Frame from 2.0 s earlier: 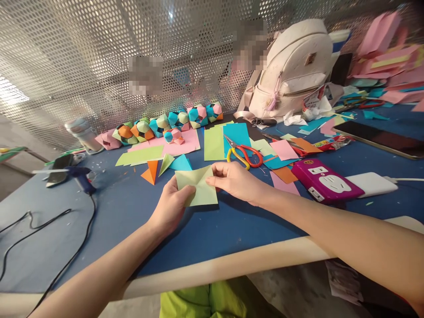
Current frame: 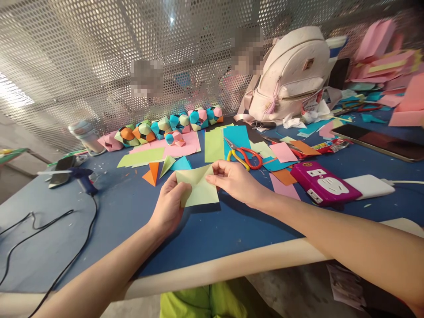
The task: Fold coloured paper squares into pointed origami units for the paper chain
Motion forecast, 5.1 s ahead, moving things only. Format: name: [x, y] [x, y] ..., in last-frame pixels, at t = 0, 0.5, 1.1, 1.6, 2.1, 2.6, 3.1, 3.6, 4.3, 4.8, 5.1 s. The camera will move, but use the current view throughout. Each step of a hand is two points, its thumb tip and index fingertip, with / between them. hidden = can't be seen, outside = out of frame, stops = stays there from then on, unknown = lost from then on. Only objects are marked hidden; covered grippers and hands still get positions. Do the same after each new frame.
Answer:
light green origami paper square: [199, 186] [201, 187] [200, 186] [200, 187] [200, 188] [198, 188] [198, 188] [201, 191] [209, 193] [212, 199] [212, 200]
left hand: [193, 186]/[192, 181] [196, 187]/[193, 179] [197, 188]/[194, 180] [195, 184]/[194, 178] [197, 186]/[193, 178] [196, 185]/[192, 178] [196, 186]/[192, 178] [197, 191]/[197, 182] [197, 199]/[205, 187] [192, 202]/[202, 201] [193, 201]/[208, 197]
right hand: [206, 178]/[213, 179] [204, 178]/[209, 178] [205, 178]/[208, 173] [203, 179]/[207, 177] [204, 181]/[208, 181] [204, 182]/[208, 182] [204, 182]/[209, 183] [209, 179]/[210, 178] [219, 189]/[206, 187] [222, 190]/[211, 193] [220, 191]/[216, 194]

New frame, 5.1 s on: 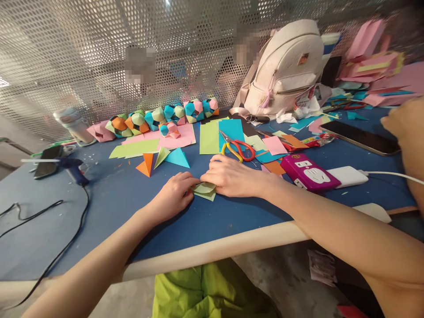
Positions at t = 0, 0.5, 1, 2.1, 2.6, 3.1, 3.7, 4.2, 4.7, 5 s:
light green origami paper square: [205, 190] [206, 192] [206, 188] [200, 173] [199, 179] [198, 183] [198, 185] [199, 183] [192, 162] [189, 165]
left hand: [187, 191]/[202, 187] [189, 190]/[199, 190] [190, 189]/[191, 189] [188, 177]/[189, 178] [185, 181]/[188, 182] [183, 181]/[189, 183] [184, 180]/[194, 179] [181, 182]/[190, 181] [179, 160]/[173, 154] [188, 166]/[187, 159]
right hand: [213, 181]/[209, 184] [212, 183]/[208, 184] [221, 176]/[220, 176] [211, 173]/[198, 167] [210, 175]/[195, 170] [205, 174]/[195, 176] [203, 173]/[195, 177] [212, 170]/[210, 178] [204, 167]/[200, 164] [203, 166]/[198, 162]

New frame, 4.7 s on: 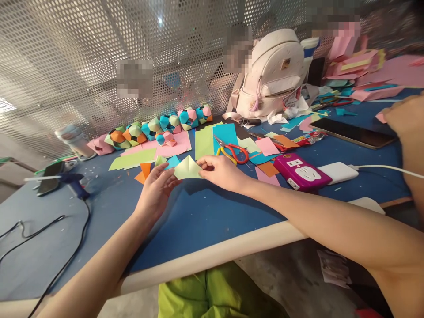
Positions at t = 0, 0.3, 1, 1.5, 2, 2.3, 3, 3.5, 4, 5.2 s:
light green origami paper square: [187, 169] [185, 173] [191, 182] [189, 183] [190, 184] [193, 184] [190, 187] [190, 187] [191, 190] [189, 192]
left hand: [175, 168]/[169, 163] [183, 174]/[182, 167] [191, 185]/[191, 174] [183, 178]/[185, 171] [183, 179]/[188, 172] [188, 178]/[193, 179] [189, 175]/[191, 182] [190, 178]/[190, 183] [191, 180]/[191, 185] [185, 186]/[192, 184]
right hand: [200, 173]/[195, 171] [198, 172]/[194, 169] [195, 174]/[208, 175] [192, 174]/[195, 178] [190, 174]/[193, 172] [191, 174]/[193, 175] [188, 177]/[190, 178] [192, 176]/[195, 180] [193, 181]/[197, 184] [197, 183]/[192, 190]

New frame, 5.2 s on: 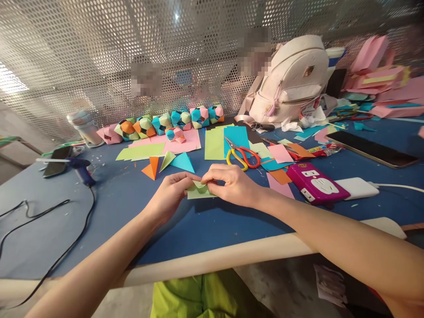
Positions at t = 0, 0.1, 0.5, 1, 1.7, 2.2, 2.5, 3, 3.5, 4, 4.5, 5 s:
left hand: [195, 184]/[202, 182] [196, 181]/[203, 183] [205, 186]/[200, 185] [202, 178]/[203, 181] [203, 183]/[201, 188] [203, 184]/[201, 189] [201, 184]/[199, 189] [200, 184]/[199, 188] [199, 181]/[200, 187] [203, 187]/[200, 187] [201, 184]/[204, 184] [203, 184]/[200, 191]
right hand: [209, 182]/[203, 189] [208, 182]/[203, 190] [207, 184]/[199, 188] [206, 179]/[201, 182] [200, 185]/[200, 185] [202, 184]/[207, 187] [204, 186]/[206, 188] [206, 184]/[205, 188] [208, 184]/[206, 190] [205, 185]/[202, 187] [206, 181]/[205, 183] [202, 187]/[206, 189]

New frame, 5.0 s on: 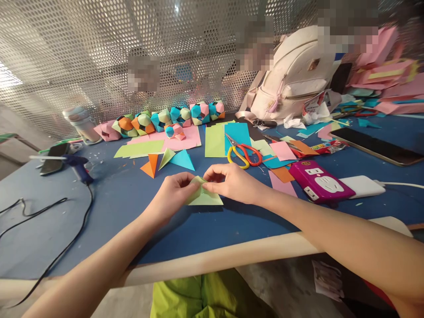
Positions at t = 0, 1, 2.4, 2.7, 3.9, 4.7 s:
light green origami paper square: [204, 193] [201, 193] [204, 193] [205, 192] [206, 200] [208, 202]
left hand: [204, 182]/[200, 190] [202, 190]/[202, 188] [202, 187]/[200, 187] [205, 186]/[202, 188] [205, 189]/[203, 191] [202, 193]/[202, 194]
right hand: [203, 185]/[206, 187] [211, 186]/[205, 193] [205, 185]/[210, 190] [207, 183]/[207, 188] [210, 185]/[213, 194] [207, 188]/[211, 195]

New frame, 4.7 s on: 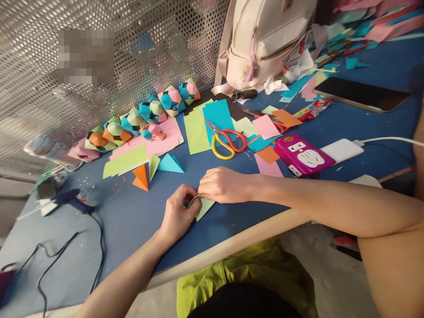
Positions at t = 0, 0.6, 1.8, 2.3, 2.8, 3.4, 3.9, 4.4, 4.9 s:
light green origami paper square: [203, 206] [202, 204] [196, 195] [202, 196] [196, 189] [193, 192] [194, 192] [197, 196] [200, 195]
left hand: [195, 199]/[196, 201] [196, 194]/[201, 196] [190, 188]/[188, 193] [194, 191]/[192, 195] [189, 189]/[185, 194] [187, 185]/[182, 193] [188, 185]/[185, 194] [191, 186]/[187, 194] [192, 188]/[189, 194]
right hand: [198, 194]/[205, 197] [200, 191]/[209, 196] [194, 186]/[196, 187] [200, 186]/[202, 189] [196, 178]/[200, 182] [200, 182]/[192, 188] [190, 171]/[195, 184] [191, 185]/[192, 189] [194, 184]/[198, 189]

